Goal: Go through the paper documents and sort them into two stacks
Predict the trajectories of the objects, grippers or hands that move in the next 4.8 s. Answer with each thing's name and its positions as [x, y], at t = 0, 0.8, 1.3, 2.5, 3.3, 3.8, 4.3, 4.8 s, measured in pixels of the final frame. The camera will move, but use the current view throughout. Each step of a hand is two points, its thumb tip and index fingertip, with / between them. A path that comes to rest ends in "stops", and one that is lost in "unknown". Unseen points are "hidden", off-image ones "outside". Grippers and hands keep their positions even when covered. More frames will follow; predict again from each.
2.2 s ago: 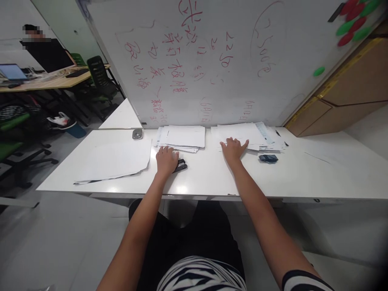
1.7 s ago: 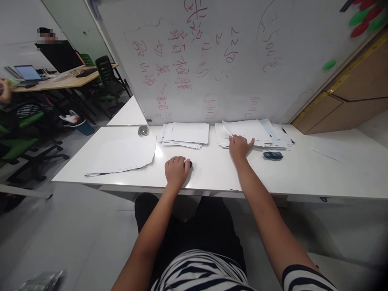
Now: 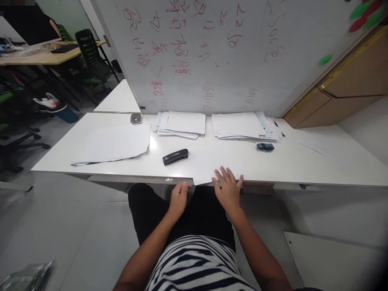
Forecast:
white paper document: [216, 168] [236, 180] [208, 160] [215, 176] [212, 177] [213, 177] [215, 177] [214, 174]
left hand: [184, 182]/[191, 187] [195, 182]/[205, 177] [185, 174]/[184, 174] [182, 157]/[178, 153] [183, 160]/[180, 155] [183, 161]/[181, 156] [185, 140]/[187, 144] [204, 146]/[199, 138]
right hand: [215, 180]/[214, 171] [246, 178]/[252, 172] [224, 177]/[224, 183] [231, 186]/[231, 187] [230, 186]/[230, 188] [232, 187]/[232, 189] stops

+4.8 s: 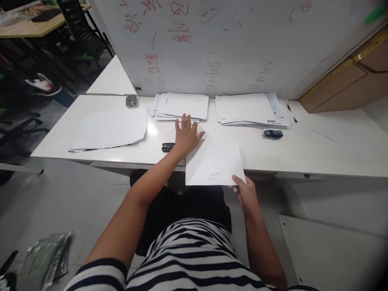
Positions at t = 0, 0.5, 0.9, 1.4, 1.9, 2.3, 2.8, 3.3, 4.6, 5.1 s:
black stapler: [172, 147] [181, 146] [182, 146] [182, 146] [181, 145] [182, 143] [182, 143] [182, 143] [157, 137] [157, 137]
white paper document: [214, 163] [215, 163] [239, 164] [230, 157] [189, 101] [186, 107] stops
white paper document: [243, 107] [243, 107] [243, 107] [243, 107] [243, 107] [243, 107] [245, 106] [249, 108] [198, 154] [200, 167]
left hand: [205, 134]/[199, 124] [179, 132]/[182, 132] [181, 135]/[181, 138] [181, 135]/[180, 138] [180, 135]/[178, 139] [179, 134]/[178, 138] [180, 133]/[178, 136] [180, 133]/[179, 136] [166, 166]/[169, 166] [180, 178]/[182, 174]
right hand: [233, 175]/[232, 178] [234, 174]/[234, 178] [257, 177]/[258, 177] [245, 171]/[248, 171] [199, 110]/[202, 111] [221, 117]/[227, 104] [229, 118]/[236, 111] [234, 115]/[232, 115] [193, 169]/[194, 171] [215, 185]/[219, 174]

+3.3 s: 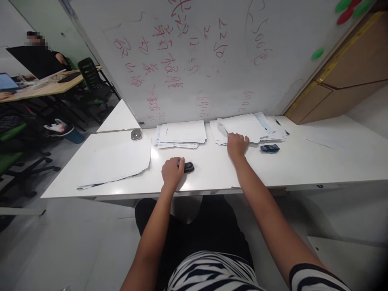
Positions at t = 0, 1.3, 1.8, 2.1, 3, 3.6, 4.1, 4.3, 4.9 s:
black stapler: [186, 167] [162, 165] [162, 165] [162, 165] [162, 165] [162, 165] [165, 168] stops
white paper document: [242, 129] [202, 178] [205, 190] [218, 207] [208, 179] [215, 180] [210, 192] [204, 194] [198, 194]
left hand: [183, 159]/[182, 161] [172, 194]/[175, 193] [187, 204]/[188, 200] [186, 211]/[193, 207] [184, 187]/[185, 186] [173, 180]/[170, 170] [169, 170]/[167, 164] [169, 173]/[167, 166] [169, 174]/[167, 168]
right hand: [230, 136]/[228, 136] [200, 194]/[200, 195] [224, 209]/[225, 196] [238, 199]/[256, 178] [223, 185]/[222, 181] [228, 200]/[228, 200] [229, 200]/[225, 195] [224, 201]/[221, 196] [216, 199]/[214, 194]

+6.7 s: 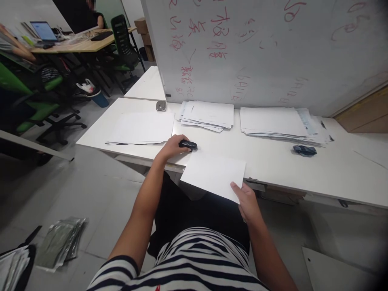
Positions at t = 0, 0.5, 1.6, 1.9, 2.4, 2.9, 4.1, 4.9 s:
white paper document: [215, 174] [215, 175] [216, 166] [218, 162] [215, 163] [217, 169] [240, 165] [226, 131]
left hand: [189, 150]/[189, 144] [192, 149]/[188, 144] [206, 134]/[200, 130] [204, 135]/[198, 129] [202, 132]/[201, 129] [201, 125]/[200, 126] [188, 135]/[184, 144] [187, 135]/[184, 144]
right hand: [232, 183]/[229, 179] [233, 182]/[228, 178] [236, 179]/[232, 176] [238, 175]/[234, 174] [232, 179]/[229, 185] [236, 179]/[232, 176] [260, 180]/[258, 174] unknown

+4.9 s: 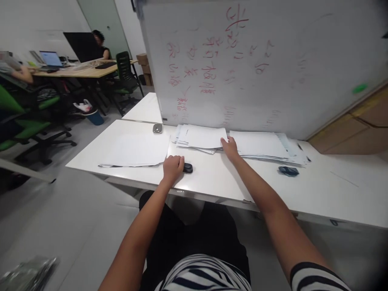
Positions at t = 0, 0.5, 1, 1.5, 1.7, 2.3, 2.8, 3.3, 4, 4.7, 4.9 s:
white paper document: [219, 155] [213, 141] [205, 136] [206, 136] [203, 136] stops
white paper document: [258, 144] [258, 144] [258, 144] [258, 144] [258, 144] [258, 144] [259, 143] [258, 143] [258, 143] [249, 156] [223, 181]
left hand: [183, 157]/[180, 165] [183, 157]/[180, 165] [183, 157]/[180, 166] [182, 157]/[180, 165] [183, 157]/[180, 165] [183, 157]/[179, 165] [183, 157]/[179, 165] [183, 157]/[179, 166] [183, 158]/[180, 166] [182, 156]/[181, 163] [194, 172]/[194, 173]

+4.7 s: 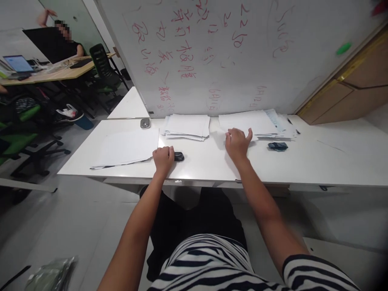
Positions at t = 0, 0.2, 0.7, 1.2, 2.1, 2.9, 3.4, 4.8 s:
white paper document: [237, 137] [213, 165] [210, 173] [214, 187] [209, 166] [212, 180] [204, 183] [200, 184]
left hand: [171, 147]/[171, 154] [184, 161]/[184, 162] [200, 184]/[203, 188] [196, 196]/[196, 201] [189, 167]/[186, 166] [176, 155]/[176, 151] [173, 152]/[174, 158] [174, 150]/[175, 159]
right hand: [229, 135]/[227, 132] [212, 173]/[206, 169] [231, 195]/[233, 183] [237, 191]/[235, 186] [228, 170]/[226, 170] [231, 183]/[229, 181] [224, 187]/[222, 185] [219, 189]/[217, 189]

